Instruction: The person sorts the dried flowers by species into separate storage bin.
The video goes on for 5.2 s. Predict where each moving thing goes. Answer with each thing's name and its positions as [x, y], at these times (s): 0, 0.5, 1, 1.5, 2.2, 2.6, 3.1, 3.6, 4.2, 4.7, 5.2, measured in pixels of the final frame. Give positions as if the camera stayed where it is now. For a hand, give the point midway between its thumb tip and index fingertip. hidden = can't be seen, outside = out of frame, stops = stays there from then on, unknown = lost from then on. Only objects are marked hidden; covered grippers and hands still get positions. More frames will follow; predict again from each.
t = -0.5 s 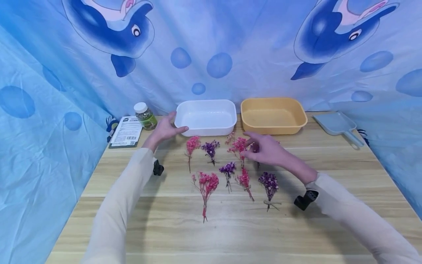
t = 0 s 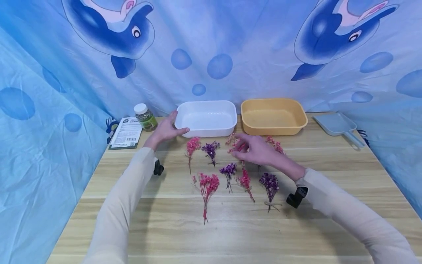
small pink dried flower bunch: [193, 148] [193, 148] [193, 148] [193, 148] [193, 148] [190, 149] [189, 149] [190, 148] [195, 146] [204, 130] [206, 121]
right hand: [229, 145] [210, 147] [191, 151] [184, 153] [182, 153] [183, 153] [184, 154] [184, 152] [190, 150] [199, 136] [203, 127]

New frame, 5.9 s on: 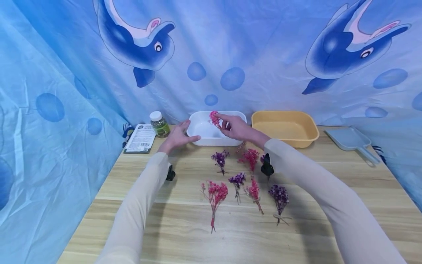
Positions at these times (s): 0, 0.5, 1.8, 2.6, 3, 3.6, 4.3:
small pink dried flower bunch: [215, 120] [212, 119] [211, 133] stops
right hand: [214, 122] [211, 121] [222, 123] [252, 149] [251, 158] [249, 162] [249, 162]

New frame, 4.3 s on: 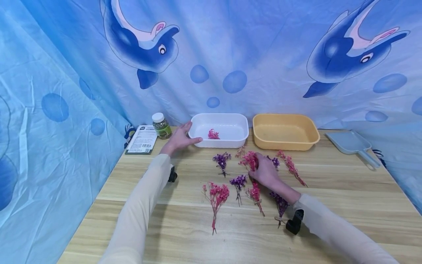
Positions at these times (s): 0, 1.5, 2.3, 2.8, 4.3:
branching pink dried flower bunch: [250, 161] [246, 139] [233, 125] [225, 122] [223, 131]
right hand: [250, 164] [246, 142] [232, 127] [226, 123] [223, 126]

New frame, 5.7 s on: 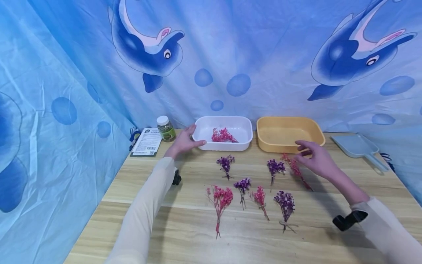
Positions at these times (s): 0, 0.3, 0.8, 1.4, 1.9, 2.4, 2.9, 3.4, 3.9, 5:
slender pink dried flower bunch: [295, 168] [295, 168] [295, 168] [295, 168] [298, 168] [301, 166] [295, 159] [279, 148] [259, 134] [232, 124]
right hand: [293, 150] [305, 161] [299, 171] [295, 171] [296, 171] [298, 169] [294, 162] [279, 150] [257, 136] [229, 126]

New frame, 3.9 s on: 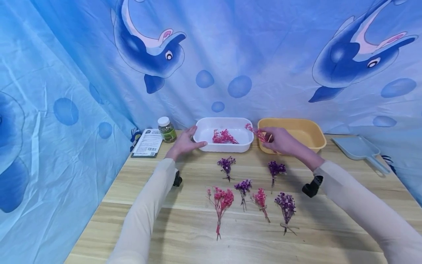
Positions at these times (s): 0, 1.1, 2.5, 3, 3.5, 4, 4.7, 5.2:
slender pink dried flower bunch: [260, 135] [233, 125] [231, 133] stops
right hand: [258, 137] [230, 127] [235, 138] [234, 158] [230, 191] [223, 204] [217, 205] [217, 204]

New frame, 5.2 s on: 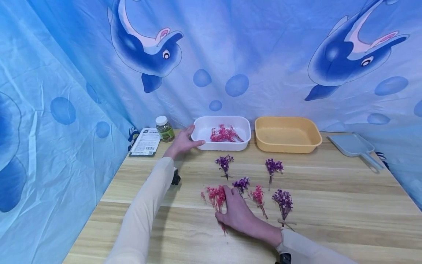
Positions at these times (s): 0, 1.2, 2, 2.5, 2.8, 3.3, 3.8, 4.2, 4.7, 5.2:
large pink dried flower bunch: [216, 198] [216, 196] [227, 167] [226, 140] [225, 135] [222, 130] [217, 127] [217, 127] [214, 130] [215, 133]
right hand: [216, 202] [218, 200] [228, 170] [230, 149] [228, 138] [224, 128] [218, 125] [217, 126] [213, 128] [216, 129]

